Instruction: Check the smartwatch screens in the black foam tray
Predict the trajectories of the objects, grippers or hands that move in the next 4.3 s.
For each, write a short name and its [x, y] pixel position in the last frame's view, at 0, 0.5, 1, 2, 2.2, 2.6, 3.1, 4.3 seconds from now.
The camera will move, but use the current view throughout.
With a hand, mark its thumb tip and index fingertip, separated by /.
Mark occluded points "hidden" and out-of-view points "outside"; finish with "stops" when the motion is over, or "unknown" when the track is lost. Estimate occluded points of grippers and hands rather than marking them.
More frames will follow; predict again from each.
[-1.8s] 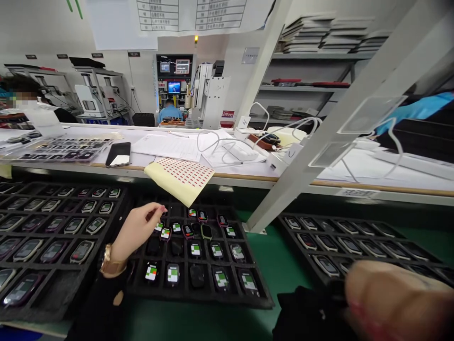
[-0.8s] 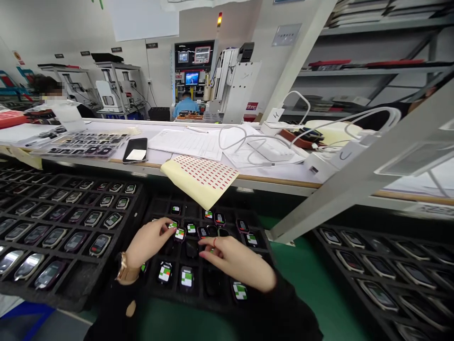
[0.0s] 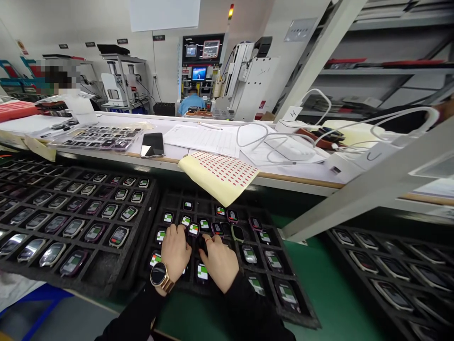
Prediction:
black smartwatch: hidden [183, 241] [185, 242] [200, 222] [198, 226] [198, 229] stops
black smartwatch: [202, 242] [202, 244] [202, 244] [229, 233] [229, 231] [227, 233] [225, 237] [226, 237]
left hand: [181, 244]/[184, 231] [184, 243]/[183, 229] [186, 245]/[183, 236] [210, 222]/[203, 218] [208, 228]/[201, 215] [206, 230]/[202, 217] stops
right hand: [204, 249]/[205, 237] [204, 251]/[205, 237] [200, 248]/[205, 238] [233, 230]/[225, 225] [239, 231]/[229, 217] [234, 234]/[228, 219] [233, 237]/[225, 222] [232, 237]/[225, 222]

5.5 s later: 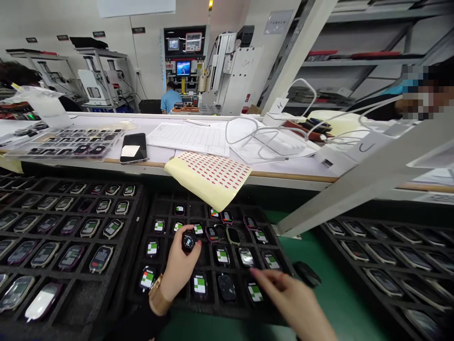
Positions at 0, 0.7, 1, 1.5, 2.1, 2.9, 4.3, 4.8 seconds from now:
black smartwatch: [188, 242] [188, 244] [188, 245] [188, 243] [191, 245] [195, 249] [193, 249] [191, 239]
black smartwatch: [227, 287] [224, 287] [232, 276] [216, 249] [219, 246] [218, 250] [217, 249] [215, 245]
left hand: [196, 240]/[192, 227] [197, 243]/[194, 229] [197, 244]/[193, 229] [196, 244]/[192, 229] [200, 244]/[195, 230] [203, 249]/[199, 234] [201, 248]/[198, 234] [202, 245]/[188, 224]
right hand: [257, 272]/[259, 277] [226, 283]/[231, 282] [230, 275]/[227, 260] [221, 241]/[209, 229] [227, 247]/[218, 228] [226, 251]/[216, 232] [223, 253]/[216, 231] [222, 244]/[213, 230]

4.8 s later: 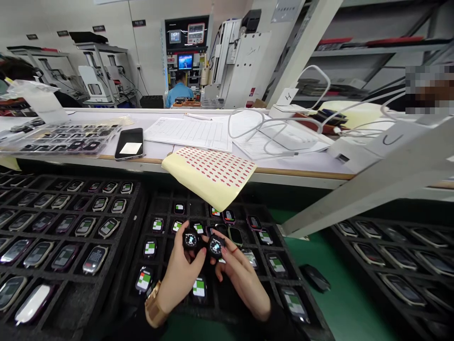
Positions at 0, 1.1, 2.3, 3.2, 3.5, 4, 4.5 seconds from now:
black smartwatch: [190, 240] [202, 244] [202, 247] [201, 242] [178, 242] [172, 249] [170, 249]
black smartwatch: [216, 246] [219, 244] [221, 247] [217, 248] [223, 268] [226, 289] [225, 288]
left hand: [201, 246]/[187, 223] [205, 251]/[198, 226] [197, 241]/[200, 227] [209, 253]/[201, 226] [180, 241]/[181, 230] [177, 248]/[180, 241] [174, 245]/[174, 237]
right hand: [222, 246]/[214, 230] [221, 249]/[215, 233] [226, 243]/[215, 235] [213, 257]/[215, 231] [219, 280]/[218, 250] [232, 307]/[220, 268] [249, 273]/[242, 248]

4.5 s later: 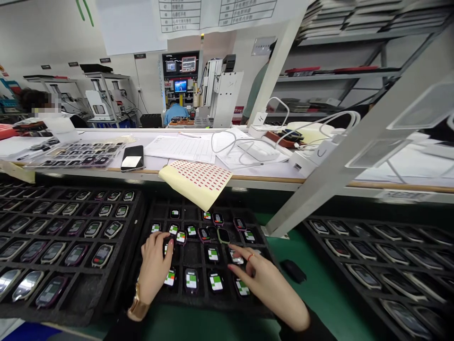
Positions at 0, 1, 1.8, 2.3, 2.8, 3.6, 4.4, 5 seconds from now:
gold-rimmed smartwatch: [223, 235] [223, 239] [227, 238] [227, 240] [225, 242] [226, 244] [221, 239] [220, 240]
left hand: [170, 241]/[171, 236] [194, 232]/[203, 230] [194, 242]/[204, 243] [195, 243]/[206, 245] [195, 242]/[206, 245] [195, 243]/[206, 245] [195, 240]/[200, 232] [197, 241]/[205, 236]
right hand: [232, 262]/[228, 245] [227, 235]/[217, 227] [234, 238]/[225, 223] [235, 239]/[225, 225] [232, 243]/[223, 228] [234, 245]/[223, 230] [227, 236]/[217, 228] [224, 237]/[215, 230]

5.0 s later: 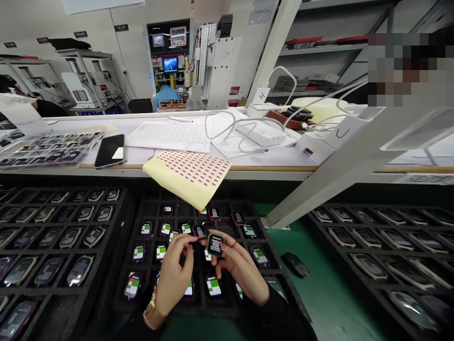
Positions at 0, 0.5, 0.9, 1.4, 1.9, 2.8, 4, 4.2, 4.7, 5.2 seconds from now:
gold-rimmed smartwatch: [216, 244] [215, 245] [213, 246] [213, 247] [213, 247] [212, 246] [200, 268] stops
left hand: [190, 247]/[199, 240] [190, 247]/[199, 241] [190, 247]/[199, 243] [190, 248]/[200, 245] [189, 248]/[200, 247] [183, 245]/[195, 245] [162, 232]/[168, 230] [162, 232]/[169, 230] [177, 241]/[175, 225] [172, 235]/[174, 224]
right hand: [221, 242]/[210, 231] [216, 248]/[209, 231] [214, 253]/[208, 232] [217, 243]/[207, 233] [215, 245]/[207, 233] [211, 254]/[206, 234] [208, 256]/[204, 239] [214, 250]/[213, 226] stops

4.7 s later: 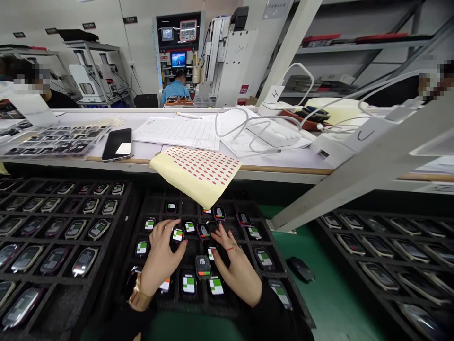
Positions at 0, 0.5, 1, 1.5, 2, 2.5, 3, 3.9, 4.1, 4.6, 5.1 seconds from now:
pink-rimmed smartwatch: [243, 219] [243, 219] [243, 219] [243, 219] [243, 219] [243, 219] [243, 219] [243, 219] [243, 219] [243, 218] [248, 208]
left hand: [181, 238]/[179, 221] [177, 232]/[179, 221] [180, 236]/[187, 231] [195, 248]/[200, 246] [184, 240]/[190, 239] [180, 239]/[188, 237] [179, 238]/[186, 236] [180, 240]/[187, 237] stops
right hand: [217, 249]/[221, 224] [218, 247]/[220, 224] [218, 247]/[215, 227] [219, 246]/[216, 227] [230, 239]/[237, 217] [226, 229]/[228, 209] [219, 220]/[215, 202] [256, 227]/[250, 206] [255, 237]/[253, 213] [237, 221]/[243, 206] [246, 206]/[252, 196]

